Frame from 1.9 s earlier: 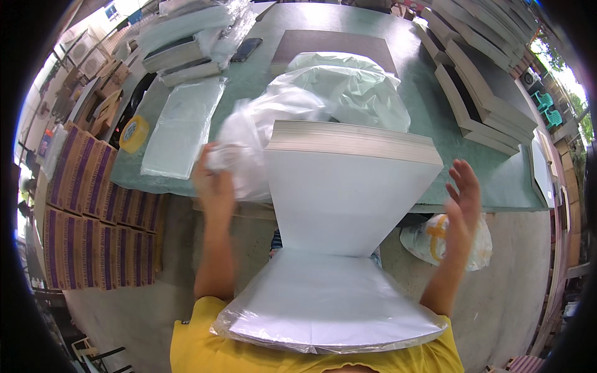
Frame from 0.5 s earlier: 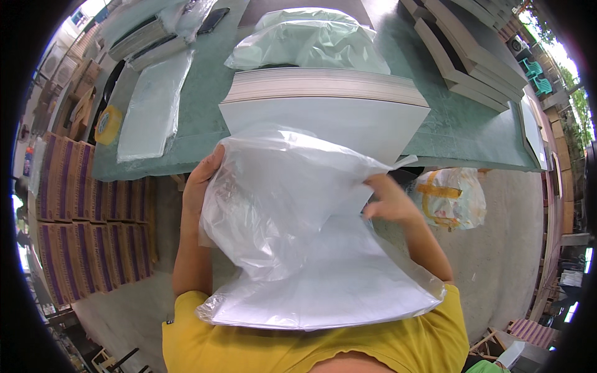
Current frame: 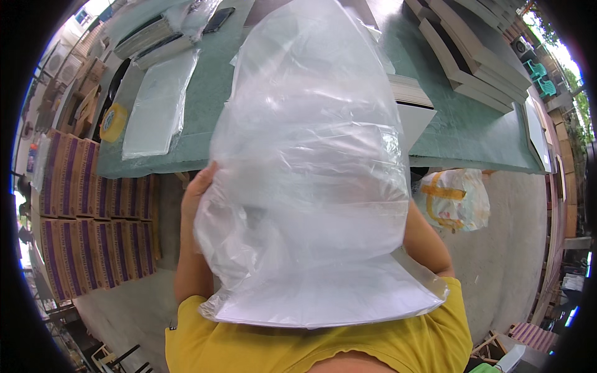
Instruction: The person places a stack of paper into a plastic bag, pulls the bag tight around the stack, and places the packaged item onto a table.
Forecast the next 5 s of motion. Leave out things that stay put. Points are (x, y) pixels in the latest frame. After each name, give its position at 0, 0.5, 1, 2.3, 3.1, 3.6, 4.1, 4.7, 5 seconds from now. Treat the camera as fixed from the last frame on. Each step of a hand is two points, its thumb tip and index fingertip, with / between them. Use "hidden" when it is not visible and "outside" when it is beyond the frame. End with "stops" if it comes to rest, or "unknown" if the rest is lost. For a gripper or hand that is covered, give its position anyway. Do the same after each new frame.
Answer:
clear plastic bag: (308, 149) (323, 170) (299, 168) (261, 123) (283, 146) (297, 160) (234, 41) (181, 131) (237, 210)
left hand: (210, 164)/(231, 158) (242, 166)/(227, 152) (154, 162)/(157, 160) (333, 193)/(332, 182) (263, 144)/(262, 133) (295, 260)/(323, 259) (275, 194)/(264, 159) (205, 192)/(200, 188) (165, 181)/(157, 179)
right hand: (385, 151)/(346, 153) (373, 182)/(368, 177) (381, 168)/(372, 166) (411, 189)/(404, 193) (405, 311)/(418, 301) (449, 149)/(439, 124) (444, 111)/(436, 79) (441, 176)/(433, 153) (362, 216)/(341, 195)

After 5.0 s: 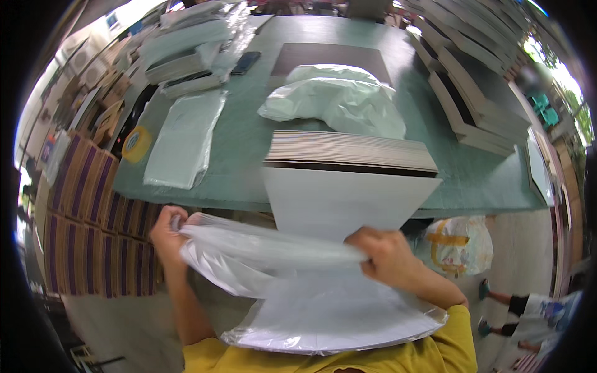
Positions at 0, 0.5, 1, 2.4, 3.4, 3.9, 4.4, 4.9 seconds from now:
clear plastic bag: (261, 252) (355, 218) (307, 296) (326, 309) stops
clear plastic bag: hidden hidden hidden hidden (336, 221) (323, 235) (317, 220) (333, 235)
left hand: (189, 219)/(181, 216) (225, 205)/(218, 195) (274, 253)/(274, 248) (302, 262)/(304, 259) (315, 200)/(300, 164) (301, 182)/(294, 184) (285, 177)/(281, 178) (317, 238)/(299, 227)
right hand: (365, 260)/(347, 243) (426, 220)/(422, 197) (363, 249)/(361, 250) (337, 263)/(333, 261) (350, 226)/(343, 203) (355, 254)/(349, 237) (351, 233)/(353, 236) (384, 243)/(383, 239)

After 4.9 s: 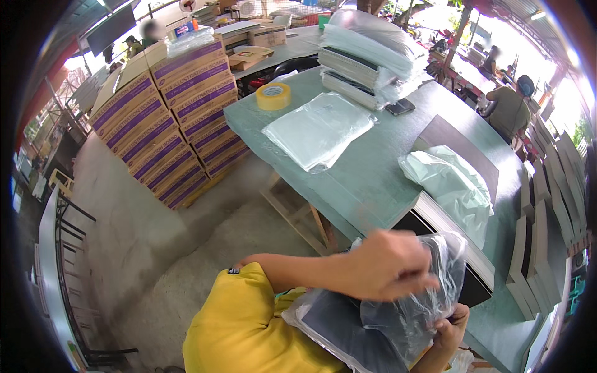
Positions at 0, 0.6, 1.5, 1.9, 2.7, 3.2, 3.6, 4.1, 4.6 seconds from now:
clear plastic bag: (420, 294) (403, 257) (440, 327) (413, 303) (496, 309) (433, 287) (436, 272) (430, 282) (398, 268)
left hand: (424, 288)/(417, 273) (349, 180)/(344, 177) (410, 301)/(399, 300) (361, 267)/(370, 260) (350, 285)/(374, 279) (377, 220)/(391, 190) (384, 199)/(384, 177) (355, 192)/(342, 177) (373, 195)/(362, 181)
right hand: (438, 322)/(435, 320) (456, 322)/(448, 318) (418, 362)/(413, 350) outside/(426, 371) unknown

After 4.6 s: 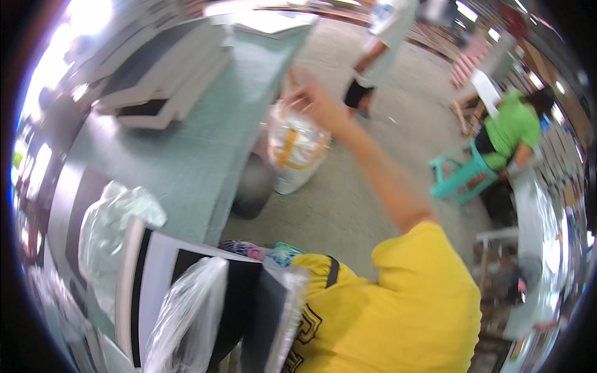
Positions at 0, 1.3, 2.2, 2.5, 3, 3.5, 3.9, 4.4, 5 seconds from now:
clear plastic bag: (188, 317) (216, 340) (204, 359) (138, 342) (168, 321) (139, 325) (124, 341) (128, 356) outside
left hand: outside outside outside outside outside outside/(129, 352) outside outside outside
right hand: (286, 116)/(286, 91) (164, 326)/(119, 282) (161, 365)/(142, 354) (129, 319)/(119, 313) (197, 278)/(187, 257) (212, 307)/(185, 301) (173, 227)/(167, 226) (188, 238)/(188, 240) (176, 227)/(132, 240)

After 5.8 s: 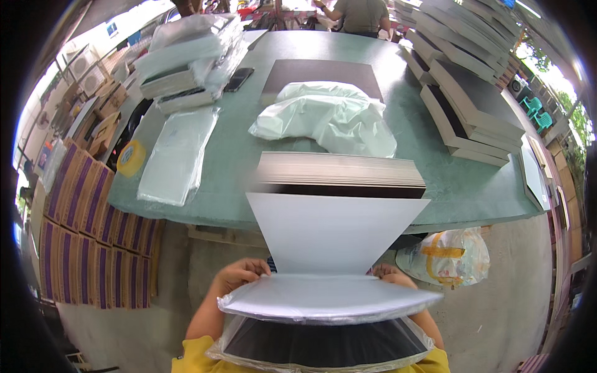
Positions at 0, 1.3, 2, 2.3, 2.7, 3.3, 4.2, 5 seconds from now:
clear plastic bag: (326, 298) (327, 317) stops
clear plastic bag: hidden hidden hidden (348, 122) (361, 104) (230, 232) (318, 239) (321, 269)
left hand: (257, 282)/(267, 275) (286, 270)/(291, 274) (339, 144)/(342, 132) (356, 126)/(358, 122) (344, 106)/(340, 94) (236, 240)/(235, 235) (266, 210)/(269, 216) (306, 266)/(297, 258)
right hand: (378, 282)/(371, 275) (365, 286)/(366, 278) (343, 331)/(313, 312) (349, 324)/(318, 307) (347, 321)/(317, 305) (340, 310)/(328, 293) (377, 255)/(376, 248) (326, 256)/(333, 261)

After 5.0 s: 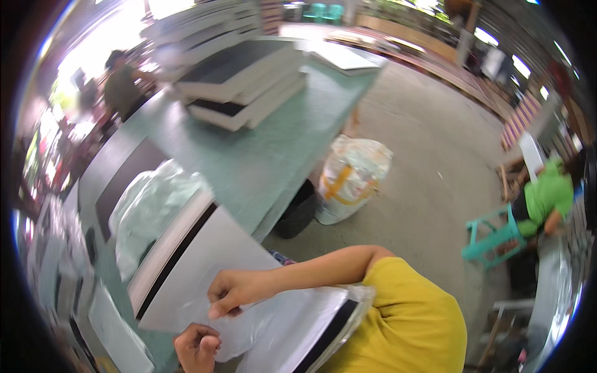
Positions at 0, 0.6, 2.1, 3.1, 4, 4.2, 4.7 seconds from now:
clear plastic bag: (229, 326) (216, 305) (230, 256) (202, 285) (294, 323) (296, 319) (315, 335)
left hand: (216, 335)/(212, 334) (138, 336)/(135, 335) outside (152, 340)/(140, 316) (173, 325)/(179, 327) (171, 335)/(177, 337) (240, 372)/(240, 361)
right hand: (215, 320)/(229, 313) (224, 284)/(231, 290) (247, 210)/(240, 207) (276, 217)/(234, 210) (289, 268)/(290, 268) (293, 262)/(291, 261) (293, 320)/(287, 325)

